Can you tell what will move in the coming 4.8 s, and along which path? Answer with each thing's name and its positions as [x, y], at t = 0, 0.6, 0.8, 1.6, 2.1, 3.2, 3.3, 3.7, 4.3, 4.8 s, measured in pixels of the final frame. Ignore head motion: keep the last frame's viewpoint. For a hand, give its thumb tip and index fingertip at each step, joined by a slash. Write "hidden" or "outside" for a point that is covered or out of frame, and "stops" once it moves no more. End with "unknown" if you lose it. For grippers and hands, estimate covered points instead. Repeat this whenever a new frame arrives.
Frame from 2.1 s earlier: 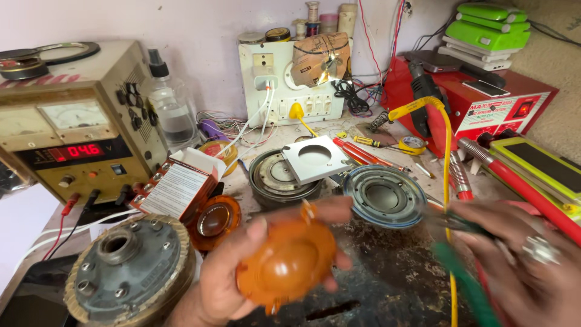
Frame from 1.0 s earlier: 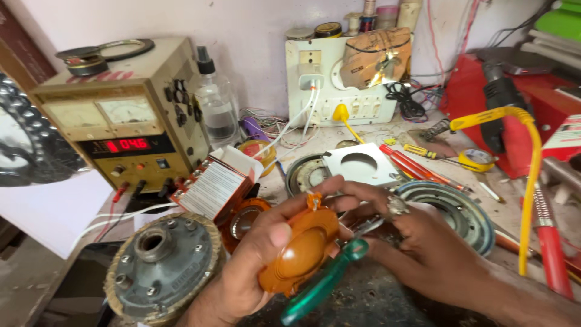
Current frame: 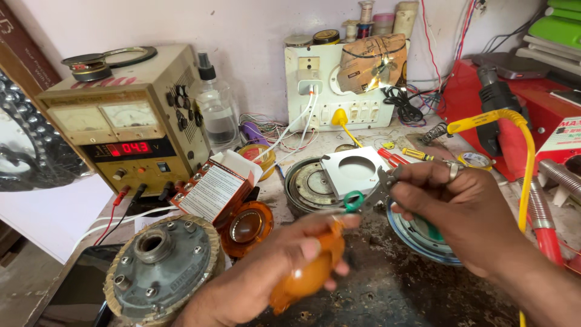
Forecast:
orange speaker diaphragm with two terminal tabs: [309, 270] [300, 258] [302, 255] [309, 252] [310, 233] [311, 233] [313, 234] [315, 237] [303, 242] [309, 247]
green-handled wire cutters: [389, 188] [406, 207] [403, 220] [435, 218] [368, 227] [372, 230] [371, 231] [371, 232] [379, 222] [368, 228]
left hand: [310, 230]/[353, 218] [268, 210]/[348, 219] [272, 210]/[350, 219] [286, 232]/[337, 188] [311, 227]/[333, 191] [311, 208]/[333, 199] [313, 207]/[336, 201] [315, 212]/[337, 204] [281, 200]/[328, 193] [293, 213]/[339, 195]
right hand: [402, 187]/[395, 175] [475, 257]/[358, 191] [417, 246]/[356, 193] [376, 295]/[386, 189] [380, 280]/[382, 196] [386, 275]/[381, 198] [389, 276]/[383, 202] [391, 279]/[386, 207] [381, 268]/[385, 191] [377, 278]/[381, 197]

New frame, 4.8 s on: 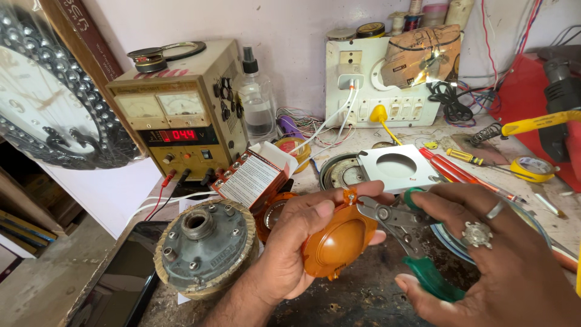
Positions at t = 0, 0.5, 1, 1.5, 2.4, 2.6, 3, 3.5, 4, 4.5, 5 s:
orange speaker diaphragm with two terminal tabs: [340, 240] [340, 231] [343, 212] [345, 213] [320, 221] [295, 204] [292, 206] [294, 201] [327, 209] [374, 206] [361, 193]
green-handled wire cutters: [403, 227] [403, 230] [402, 230] [405, 231] [402, 231] [384, 257] [379, 258] [386, 252] [421, 221] [463, 195] [451, 215]
left hand: [326, 204]/[374, 190] [339, 219]/[370, 188] [347, 219]/[367, 183] [351, 222]/[367, 186] [287, 178]/[340, 171] [262, 175]/[297, 150] [254, 179]/[289, 153] [241, 177]/[300, 146] [292, 196]/[310, 145] [387, 242]/[369, 162] [372, 227]/[357, 172]
right hand: [409, 280]/[420, 196] [410, 282]/[417, 198] [416, 293]/[416, 217] [423, 294]/[419, 213] [419, 291]/[414, 206] [407, 308]/[390, 225] [403, 308]/[389, 231] [406, 313]/[395, 232] [481, 253]/[395, 201] [520, 259]/[441, 197] [527, 282]/[432, 177]

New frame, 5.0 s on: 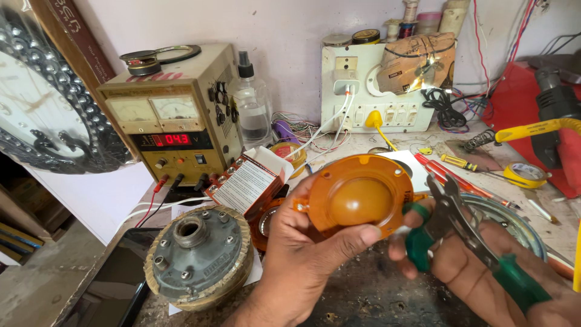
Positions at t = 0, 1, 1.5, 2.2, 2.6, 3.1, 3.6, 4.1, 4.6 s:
orange speaker diaphragm with two terminal tabs: [360, 200] [365, 240] [360, 225] [357, 227] [354, 209] [350, 220] [347, 230] [344, 239] [344, 249]
green-handled wire cutters: [451, 223] [414, 229] [407, 228] [407, 228] [406, 231] [403, 236] [403, 243] [400, 245] [404, 240]
left hand: [371, 235]/[355, 178] [361, 223]/[374, 193] [347, 212]/[370, 188] [350, 206]/[369, 191] [351, 213]/[363, 197] [351, 216]/[360, 205] [356, 221]/[362, 211] [349, 220]/[356, 217] [346, 209]/[364, 214]
right hand: [531, 292]/[430, 184] [411, 283]/[434, 194] [408, 266]/[429, 197] [411, 273]/[426, 196] [415, 279]/[422, 198] [415, 285]/[420, 204] [418, 289]/[419, 210] [419, 291]/[416, 219] [421, 293]/[418, 212]

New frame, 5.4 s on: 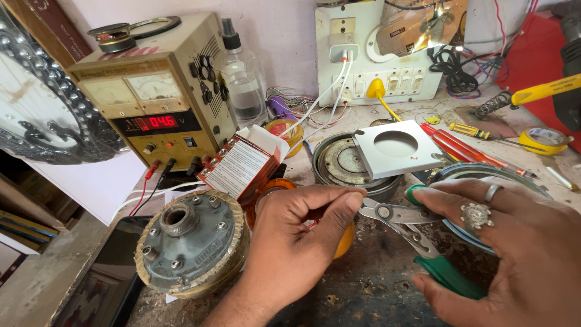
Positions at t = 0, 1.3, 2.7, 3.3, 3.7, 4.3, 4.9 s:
orange speaker diaphragm with two terminal tabs: [341, 234] [354, 228] [347, 208] [358, 206] [335, 176] [336, 171] [330, 170]
green-handled wire cutters: [409, 224] [432, 208] [442, 209] [444, 201] [450, 191] [434, 195] [364, 280]
left hand: [355, 203]/[359, 197] [318, 174]/[350, 176] [290, 159]/[319, 160] [374, 218]/[329, 140] [351, 202]/[292, 114] [336, 189]/[296, 136] [332, 181]/[294, 136]
right hand: [431, 278]/[428, 194] [465, 260]/[428, 195] [505, 276]/[419, 190] [500, 268]/[430, 208] [501, 259]/[425, 188] [480, 255]/[413, 217] [401, 273]/[370, 246]

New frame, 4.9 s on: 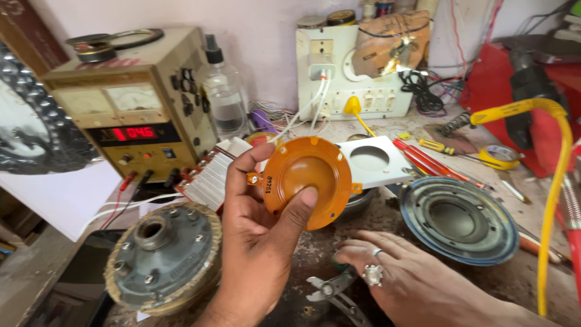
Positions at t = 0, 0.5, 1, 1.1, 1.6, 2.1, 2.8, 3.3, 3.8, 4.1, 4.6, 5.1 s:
orange speaker diaphragm with two terminal tabs: [307, 183] [282, 185] [153, 144] [160, 145] [200, 152] [274, 176] [277, 178] [278, 181] [200, 136] [282, 172] [345, 216] [360, 227]
round blue-rimmed metal driver plate: [457, 220] [457, 220] [449, 226] [454, 224] [449, 238] [435, 243] stops
green-handled screwdriver: hidden hidden hidden hidden hidden [452, 196] [466, 151] [421, 187] stops
yellow and black screwdriver: [445, 149] [445, 149] [445, 149] [445, 149] [445, 149] [445, 149] [445, 149] [445, 149] [448, 152] [449, 139] [523, 195] [518, 243]
left hand: [309, 193]/[273, 150] [283, 186]/[276, 154] [163, 153]/[120, 135] [166, 147]/[122, 133] [202, 152]/[162, 137] [272, 179]/[250, 156] [285, 190]/[255, 166] [284, 185]/[264, 153] [228, 162]/[160, 125] [290, 180]/[267, 144] [359, 244]/[349, 177] [374, 256]/[371, 188]
right hand: [375, 281]/[346, 255] [441, 169]/[441, 159] [420, 254]/[415, 162] [442, 252]/[424, 166] [427, 268]/[411, 180] [493, 211]/[493, 199] [479, 173]/[486, 172] [464, 200]/[469, 195] [482, 172]/[474, 168] [474, 156]/[466, 139] [463, 195]/[464, 178] [438, 214]/[448, 195]

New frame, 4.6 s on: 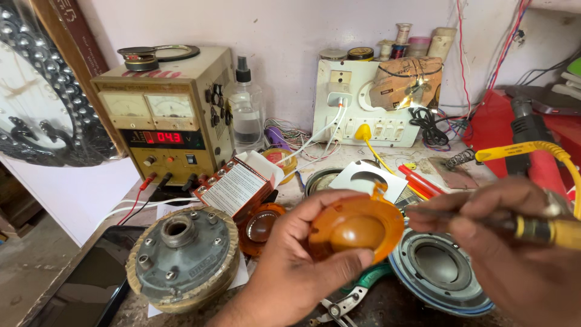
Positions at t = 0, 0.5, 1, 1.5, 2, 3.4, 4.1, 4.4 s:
orange speaker diaphragm with two terminal tabs: [357, 233] [370, 244] [368, 247] [370, 249] [373, 254] [371, 261] stops
yellow and black screwdriver: [517, 227] [513, 271] [505, 275] [501, 264] [502, 241] [488, 263] [489, 258] [480, 254]
left hand: [369, 259]/[363, 198] [382, 272]/[381, 210] [383, 279]/[383, 217] [389, 279]/[381, 217] [387, 280]/[391, 225] [372, 250]/[377, 232] [375, 258]/[377, 242] [375, 260]/[378, 245]
right hand: [465, 224]/[466, 208] [441, 240]/[451, 223] [431, 240]/[439, 225] [427, 241]/[433, 230] [437, 236]/[439, 226] [425, 258]/[427, 243] [424, 262]/[442, 253] [424, 262]/[442, 255]

